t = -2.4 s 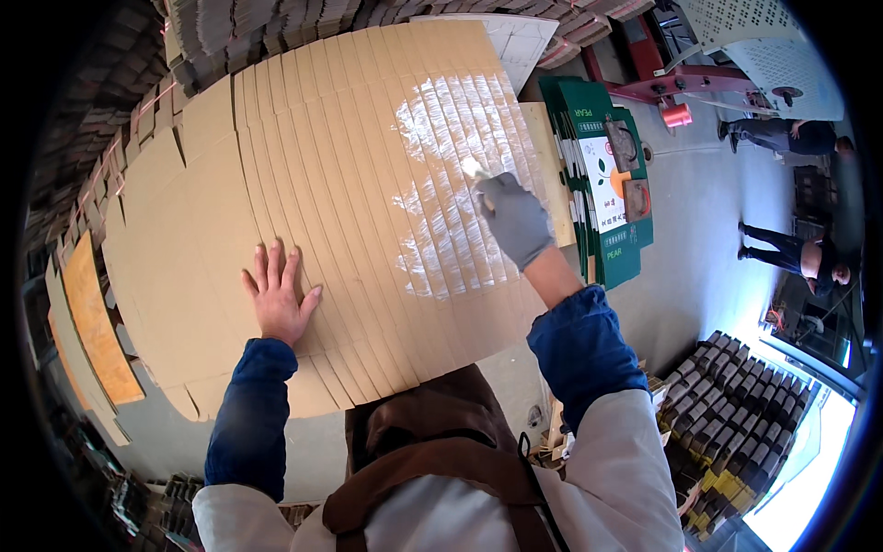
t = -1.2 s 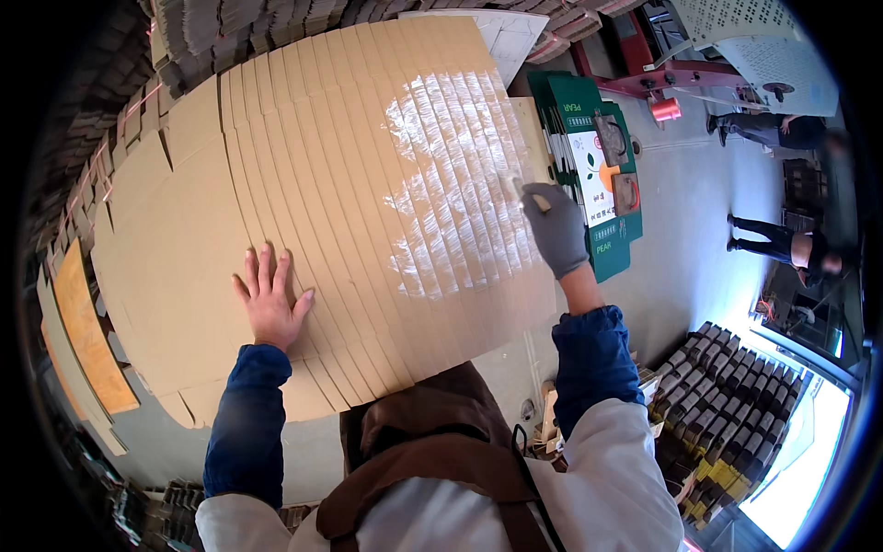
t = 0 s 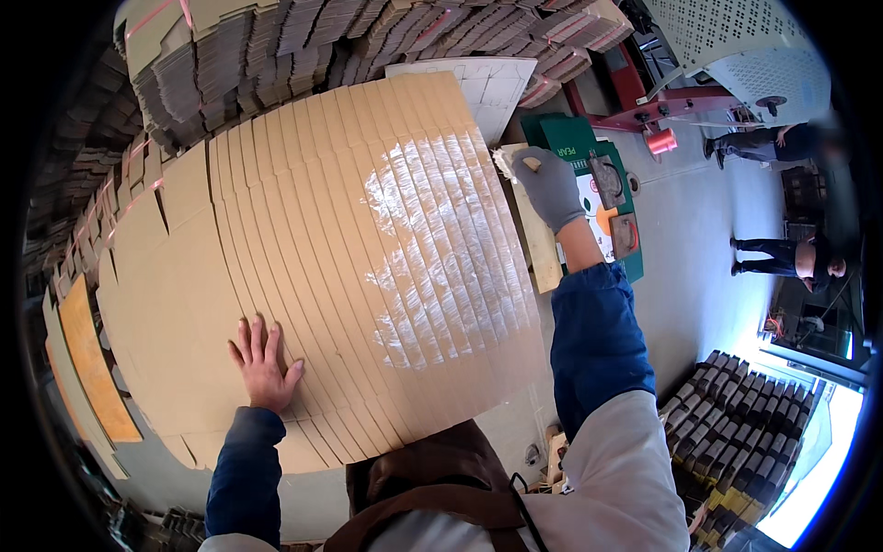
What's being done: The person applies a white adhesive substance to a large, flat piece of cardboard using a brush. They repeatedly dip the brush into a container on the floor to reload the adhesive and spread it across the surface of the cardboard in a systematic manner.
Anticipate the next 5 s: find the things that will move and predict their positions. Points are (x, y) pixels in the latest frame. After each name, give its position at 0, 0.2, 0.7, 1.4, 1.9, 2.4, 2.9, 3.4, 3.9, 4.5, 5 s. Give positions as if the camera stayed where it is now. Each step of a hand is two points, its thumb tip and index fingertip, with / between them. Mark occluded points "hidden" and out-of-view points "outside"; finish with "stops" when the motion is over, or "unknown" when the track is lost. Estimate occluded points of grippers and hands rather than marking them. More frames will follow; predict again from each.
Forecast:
wooden-handled glue brush: (513, 163) (505, 146) (493, 131) (440, 134) (462, 117) (424, 122) (491, 119) (382, 182) (383, 141) (386, 150) (408, 160)
right hand: (515, 165)/(515, 164) (502, 144)/(504, 145) (490, 132)/(492, 129) (449, 139)/(446, 137) (469, 111)/(467, 109) (426, 121)/(427, 117) (480, 115)/(483, 110) (398, 178)/(396, 171) (376, 142)/(383, 138) (391, 148)/(396, 142) (389, 171)/(393, 162)

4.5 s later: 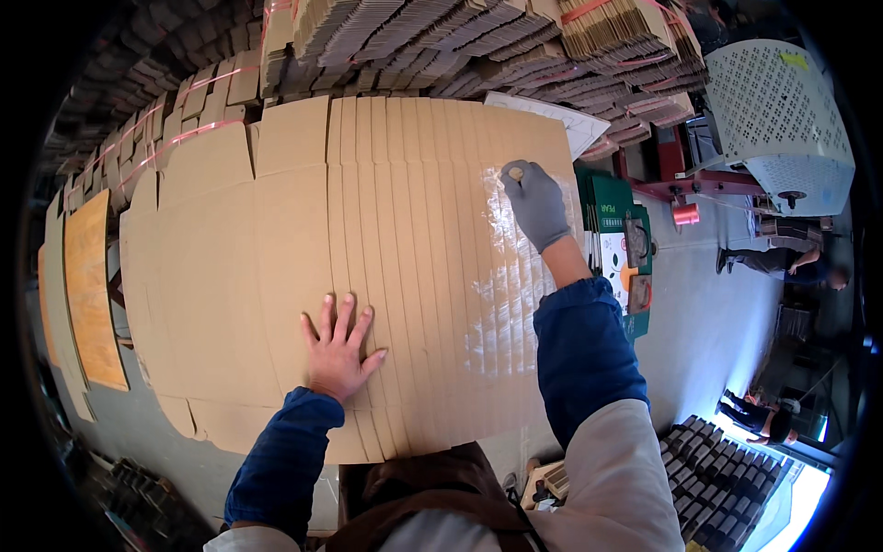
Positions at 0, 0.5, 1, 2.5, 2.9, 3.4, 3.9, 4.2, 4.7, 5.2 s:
wooden-handled glue brush: (512, 175) (536, 192) (543, 227) (552, 255) (553, 279) (469, 258) (511, 335) (448, 338) (491, 306) (515, 313)
right hand: (518, 176)/(521, 172) (517, 196)/(521, 189) (535, 235)/(537, 229) (542, 259)/(544, 256) (546, 283)/(550, 276) (488, 262)/(493, 256) (507, 339)/(507, 334) (469, 357)/(467, 344) (495, 326)/(494, 312) (529, 318)/(533, 308)

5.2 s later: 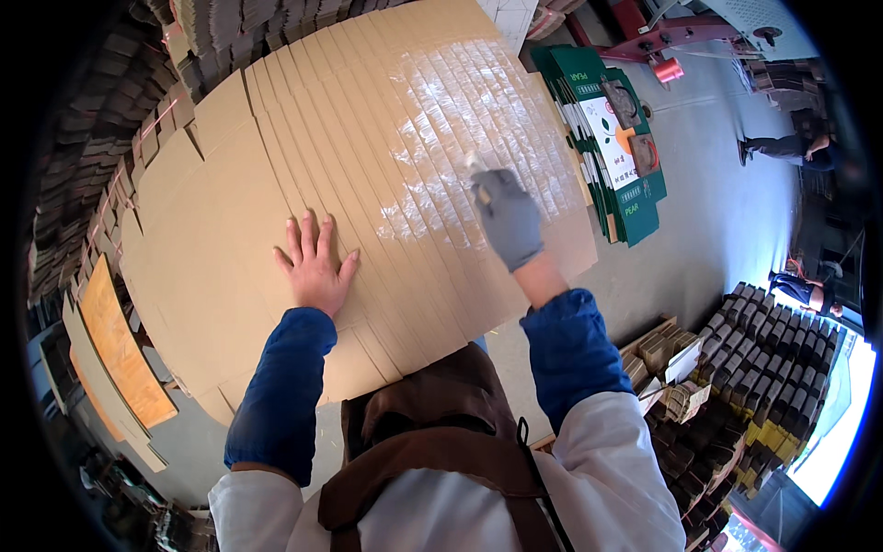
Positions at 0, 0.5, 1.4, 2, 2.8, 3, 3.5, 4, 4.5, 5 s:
wooden-handled glue brush: (479, 175) (549, 213) (557, 235) (565, 220) (575, 140) (534, 125) (502, 92) (502, 42) (509, 44) (388, 76)
right hand: (496, 176)/(497, 164) (545, 233)/(542, 223) (549, 261)/(543, 249) (560, 238)/(558, 226) (558, 149)/(557, 142) (542, 131)/(542, 124) (519, 87)/(517, 81) (512, 46)/(509, 41) (505, 40)/(504, 43) (399, 59)/(401, 62)

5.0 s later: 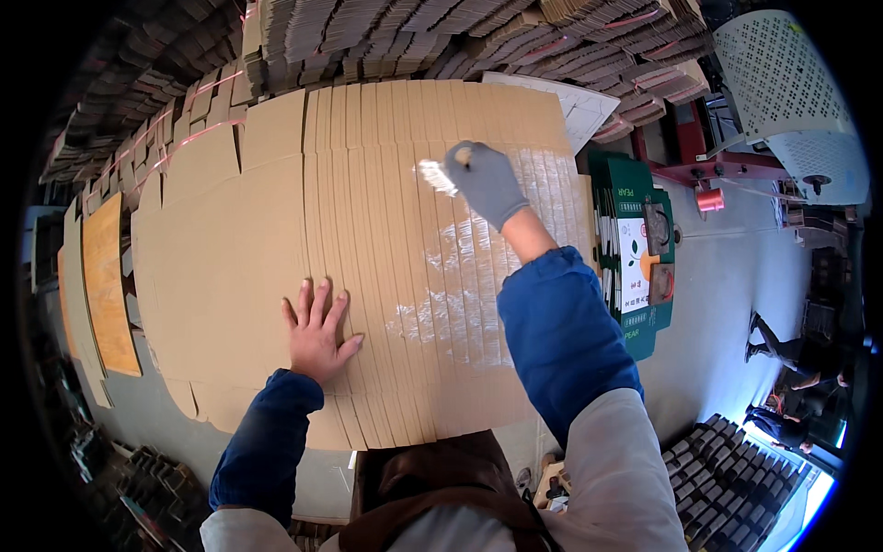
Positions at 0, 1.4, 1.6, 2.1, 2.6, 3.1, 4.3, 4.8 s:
wooden-handled glue brush: (447, 170) (466, 226) (425, 269) (493, 250) (406, 268) (563, 322) (534, 293) (536, 292)
right hand: (464, 156)/(464, 158) (465, 244)/(468, 224) (430, 304)/(424, 295) (495, 243)/(492, 245) (415, 259)/(416, 257) (579, 325)/(578, 318) (530, 296)/(530, 290) (533, 295)/(532, 291)

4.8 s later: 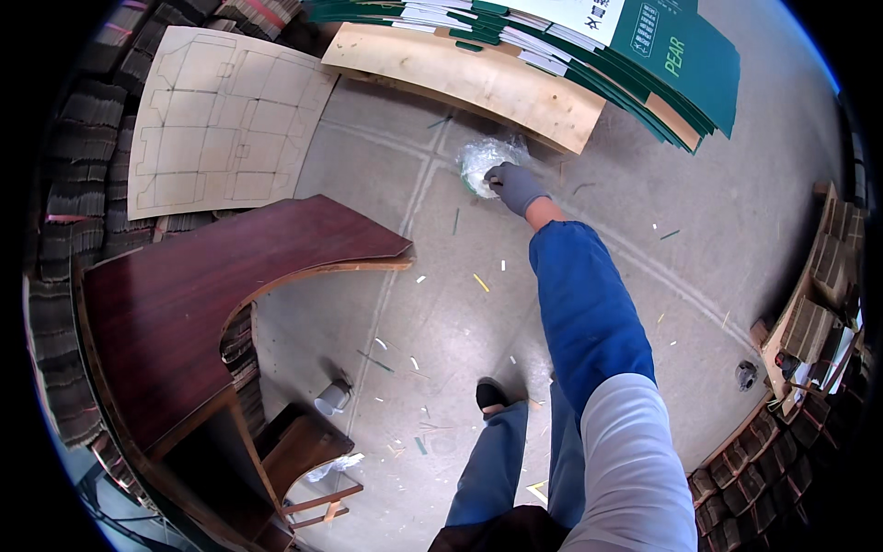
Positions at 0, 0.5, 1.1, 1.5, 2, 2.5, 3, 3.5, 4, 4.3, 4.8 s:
wooden-handled glue brush: (491, 179) (530, 189) hidden hidden (126, 485) (146, 468) (118, 457) (150, 483) (96, 406) (87, 383) (92, 428)
right hand: (492, 189)/(487, 184) (571, 190)/(556, 183) unknown

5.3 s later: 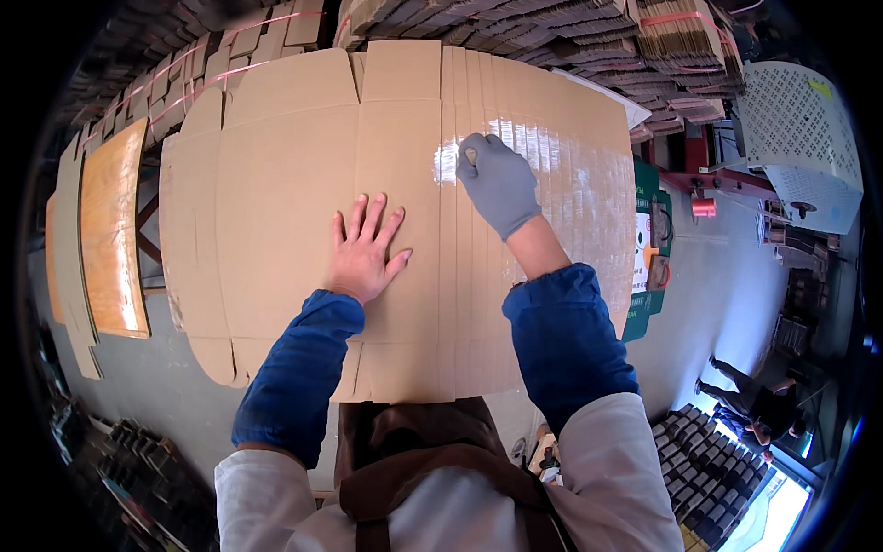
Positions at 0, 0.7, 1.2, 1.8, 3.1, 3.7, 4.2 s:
wooden-handled glue brush: (465, 157) (524, 200) (491, 195) (478, 276) (532, 338) (547, 334) (565, 335)
right hand: (483, 153)/(491, 148) (504, 215)/(506, 212) (518, 205)/(519, 196) (524, 274)/(527, 264) (516, 357)/(514, 345) (544, 349)/(544, 342) (554, 346)/(556, 340)

